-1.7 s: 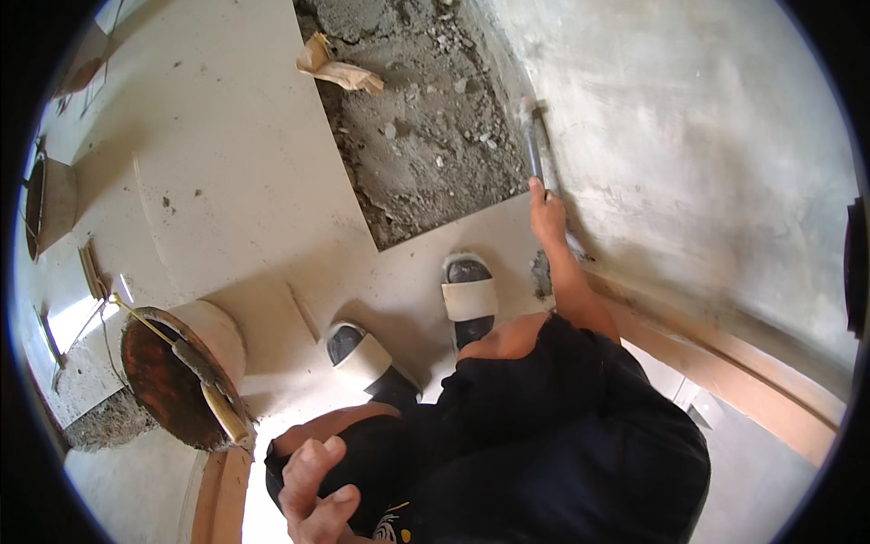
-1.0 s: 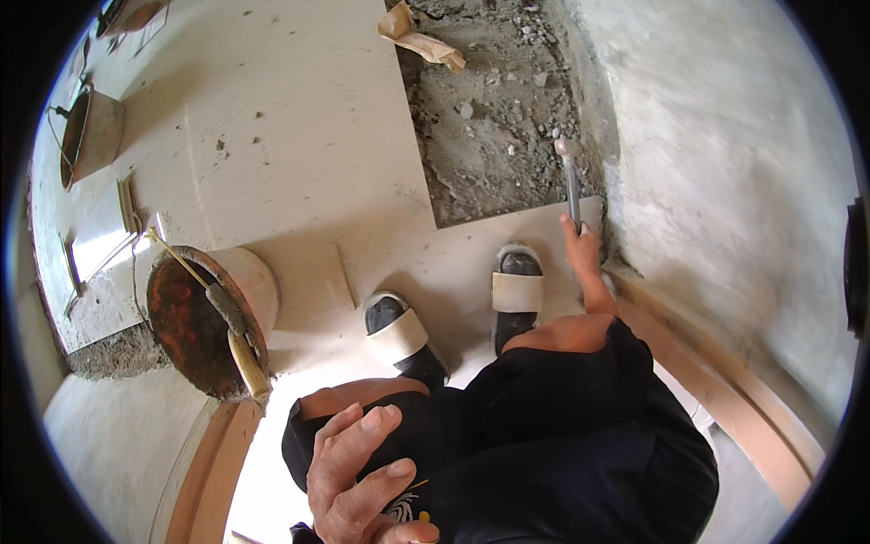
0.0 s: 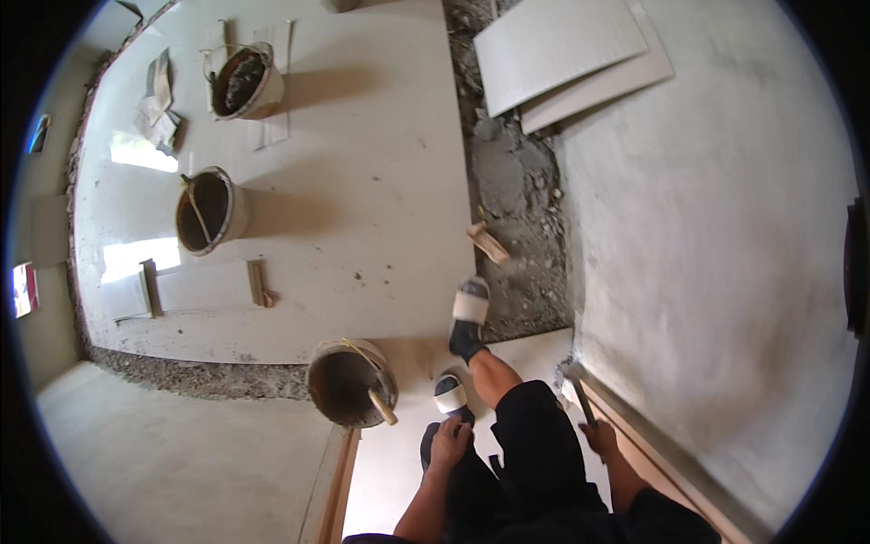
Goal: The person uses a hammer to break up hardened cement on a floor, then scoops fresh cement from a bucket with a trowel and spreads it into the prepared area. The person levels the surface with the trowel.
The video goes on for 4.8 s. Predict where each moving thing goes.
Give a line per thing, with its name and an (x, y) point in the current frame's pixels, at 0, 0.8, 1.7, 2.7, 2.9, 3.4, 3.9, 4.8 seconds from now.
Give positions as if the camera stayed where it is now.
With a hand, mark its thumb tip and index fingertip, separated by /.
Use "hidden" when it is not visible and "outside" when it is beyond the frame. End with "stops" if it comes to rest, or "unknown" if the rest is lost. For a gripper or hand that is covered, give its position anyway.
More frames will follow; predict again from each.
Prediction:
metal hammer: (582, 397) (531, 338) (336, 297) (346, 284) (348, 292) stops
crumpled brown cardboard scrap: (488, 243) (488, 243) (488, 243) (498, 241) (485, 261) (378, 269) stops
wooden-handled trowel: (375, 394) (375, 394) (375, 394) (375, 394) (375, 394) (355, 415) (505, 308) (519, 321)
left hand: (467, 426)/(458, 417) (308, 251)/(303, 246) (253, 49)/(257, 46) (498, 233)/(507, 228) (475, 252)/(479, 247) (484, 225)/(496, 233) (506, 182)/(524, 179) (497, 183)/(520, 179)
right hand: (579, 425)/(592, 431) (519, 351)/(525, 374) (317, 282)/(293, 289) (338, 262)/(329, 267) (329, 292)/(327, 296) (355, 418)/(346, 430) (478, 319)/(483, 324) (500, 299)/(498, 309)

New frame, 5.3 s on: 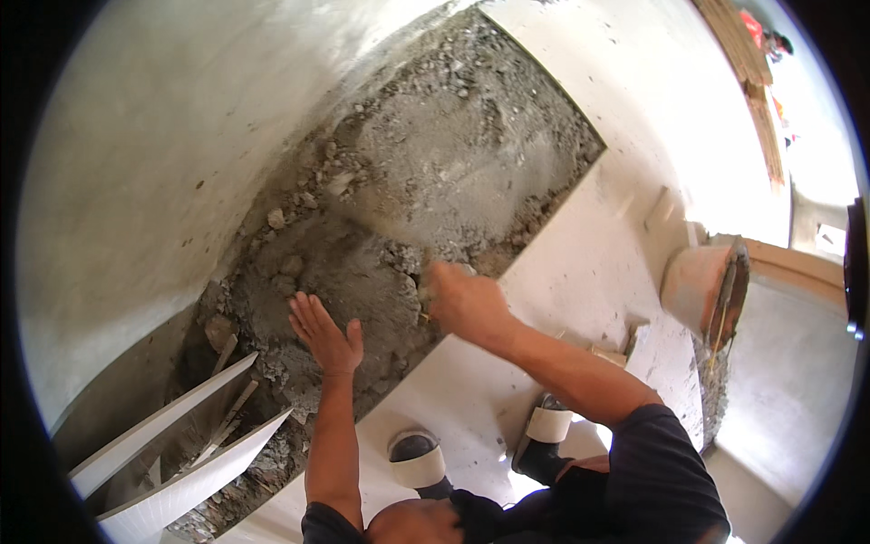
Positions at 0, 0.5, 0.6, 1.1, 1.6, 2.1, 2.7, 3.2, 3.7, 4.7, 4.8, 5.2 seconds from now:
wooden-handled trowel: (405, 241) (540, 182) (583, 162) (429, 320) (400, 296) (387, 299) (473, 275) (438, 294) (540, 289) (313, 434) (323, 428) (327, 517)
right hand: (447, 287)/(446, 269) (539, 231)/(550, 216) (552, 214)/(565, 203) (419, 373)/(438, 346) (402, 352)/(413, 328) (401, 364)/(405, 336) (449, 335)/(468, 320) (454, 363)/(466, 330) (577, 362)/(586, 322) (383, 418)/(346, 398) (388, 413)/(354, 394) (350, 521)/(322, 518)

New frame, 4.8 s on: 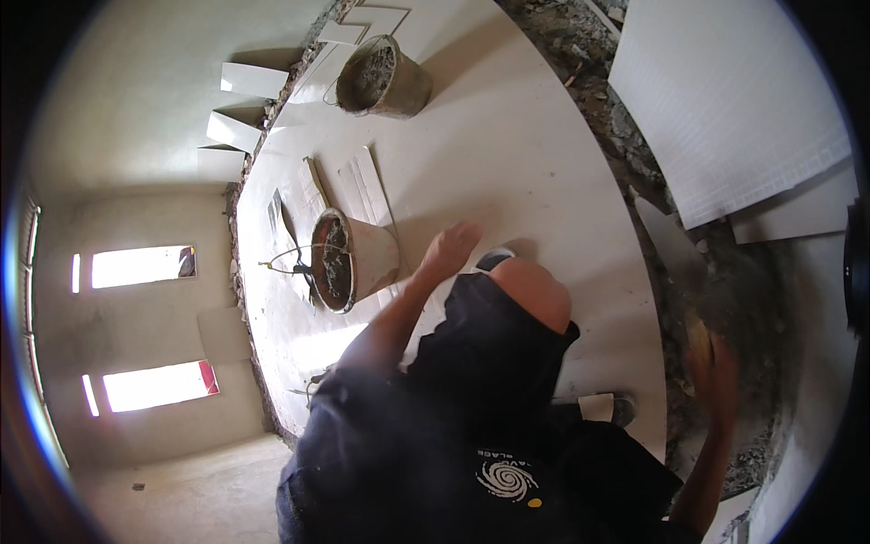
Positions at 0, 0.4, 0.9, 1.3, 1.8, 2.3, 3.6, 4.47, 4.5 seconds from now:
wooden-handled trowel: (685, 269) (620, 205) (379, 78) (394, 88) (394, 88) (394, 88) (561, 256) (693, 349) (695, 363)
mortar bucket with wire handle: (382, 78) (382, 78) (382, 78) (382, 78) (377, 78) (464, 148) (608, 318) (683, 376) (687, 382)
left hand: (481, 236)/(475, 227) (447, 277)/(444, 271) (433, 208)/(409, 213) (432, 209)/(409, 215) (364, 105)/(367, 112) (422, 193)/(427, 180) (483, 186)/(487, 181) (686, 236)/(686, 242) (706, 247)/(702, 254)
right hand: (692, 362)/(705, 334) (663, 287)/(666, 244) (385, 82)/(385, 74) (393, 65)/(415, 63) (406, 76)/(420, 73) (516, 194)/(538, 182) (595, 386)/(599, 382) (644, 408)/(653, 399) (645, 419)/(654, 412)

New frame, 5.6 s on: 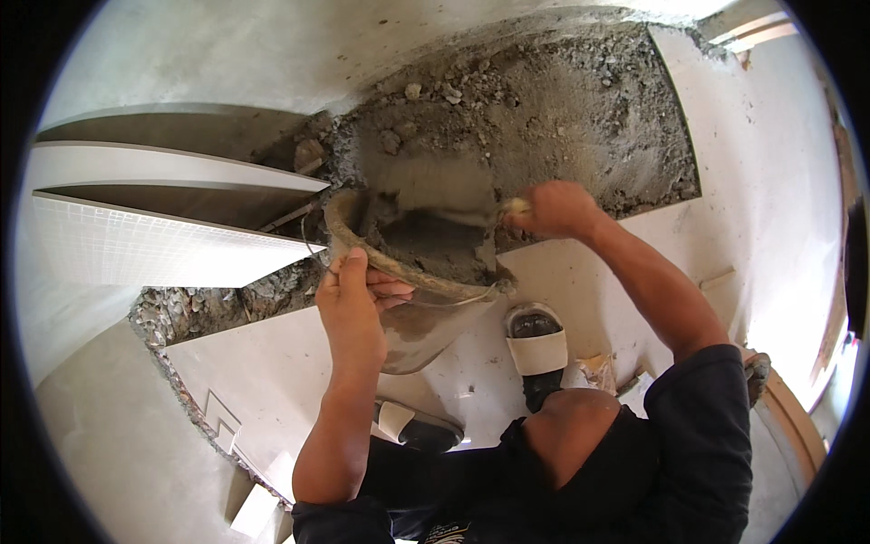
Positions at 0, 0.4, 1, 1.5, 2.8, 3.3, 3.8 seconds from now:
wooden-handled trowel: (476, 214) (498, 259) (562, 123) (600, 90) (526, 158) (438, 135) (505, 120)
mortar bucket with wire handle: (415, 276) (413, 284) (423, 292) (417, 291) (397, 282) (342, 318) (340, 338)
left hand: (358, 250)/(374, 260) (363, 256)/(378, 266) (362, 254)/(378, 266) (361, 249)/(377, 262) (345, 297)/(361, 301) (294, 345)/(313, 340) (293, 357)/(300, 365)
right hand: (512, 218)/(540, 213) (559, 249)/(589, 250) (598, 157)/(619, 182) (624, 128)/(640, 124) (569, 173)/(594, 176) (465, 168)/(470, 148) (566, 146)/(573, 128)

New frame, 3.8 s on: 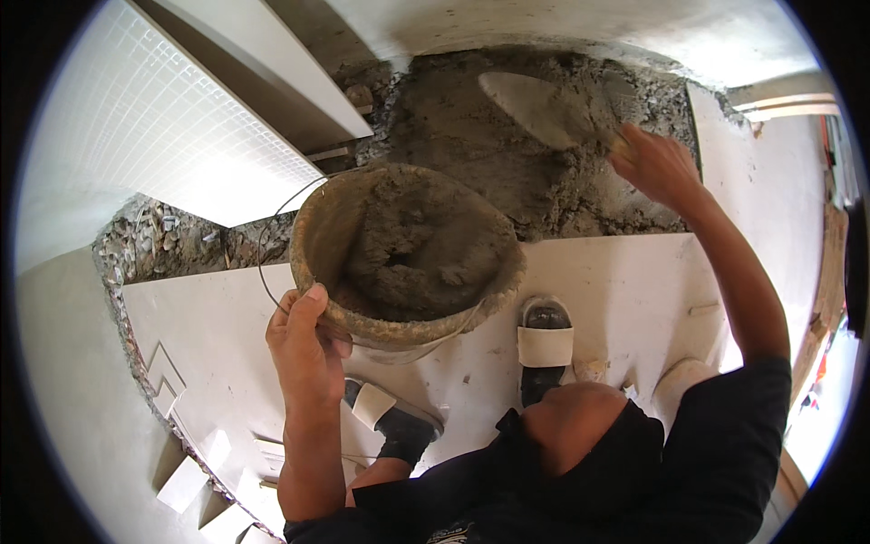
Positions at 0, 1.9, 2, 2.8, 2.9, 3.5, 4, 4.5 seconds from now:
wooden-handled trowel: (564, 120) (468, 270) (471, 272) (457, 276) (456, 308) (539, 223) (485, 311) (433, 281)
mortar bucket with wire handle: (406, 261) (413, 285) (411, 289) (402, 305) (391, 310) (404, 289) (394, 286) (391, 296)
left hand: (315, 287)/(319, 300) (328, 278)/(330, 292) (315, 281)/(320, 295) (328, 318)/(325, 324) (311, 331)/(314, 336) (312, 304)/(315, 309) (304, 286)/(309, 288) (306, 286)/(306, 293)
right hand: (616, 153)/(623, 141) (532, 261)/(518, 250) (534, 280)/(522, 272) (508, 272)/(503, 263) (504, 306)/(495, 293) (608, 260)/(600, 238) (581, 307)/(562, 299) (501, 296)/(472, 281)

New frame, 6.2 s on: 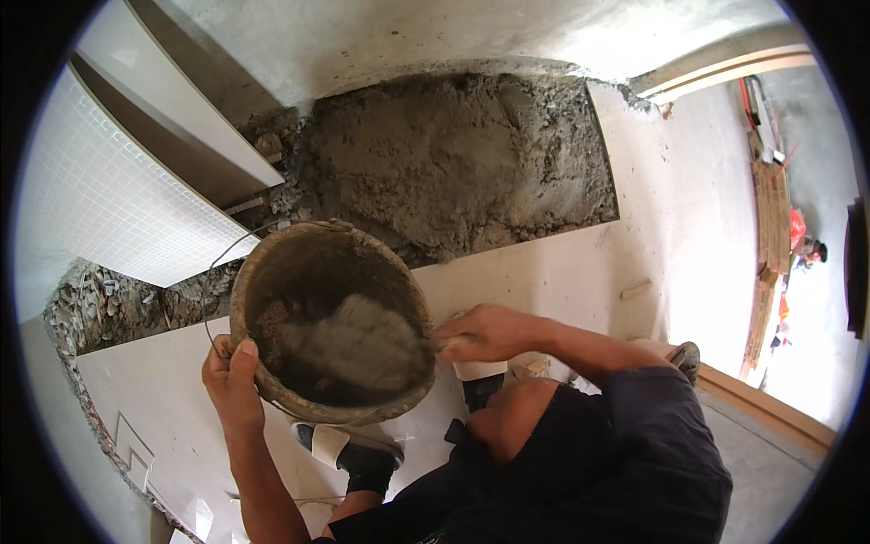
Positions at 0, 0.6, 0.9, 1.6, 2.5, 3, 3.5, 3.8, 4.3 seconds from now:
wooden-handled trowel: (397, 347) (514, 186) (313, 301) (374, 352) (426, 376) (386, 233) (424, 243) (383, 286) (587, 161)
mortar bucket with wire handle: (334, 322) (303, 343) (310, 349) (314, 350) (322, 340) (343, 328) (461, 262) (417, 245) (371, 182)
left hand: (242, 341)/(242, 348) (205, 323)/(217, 334) (227, 312)/(227, 326) (214, 295)/(228, 323) (209, 290)/(230, 321) (237, 255)/(245, 303) (443, 147)/(407, 168) (282, 163)/(286, 199) (242, 98)/(250, 161)
right hand: (452, 353)/(439, 338) (539, 249)/(539, 220) (365, 335)/(353, 309) (411, 350)/(385, 330) (504, 387)/(479, 369) (445, 259)/(440, 242) (460, 266)/(461, 262) (418, 305)/(412, 301) (604, 213)/(607, 192)

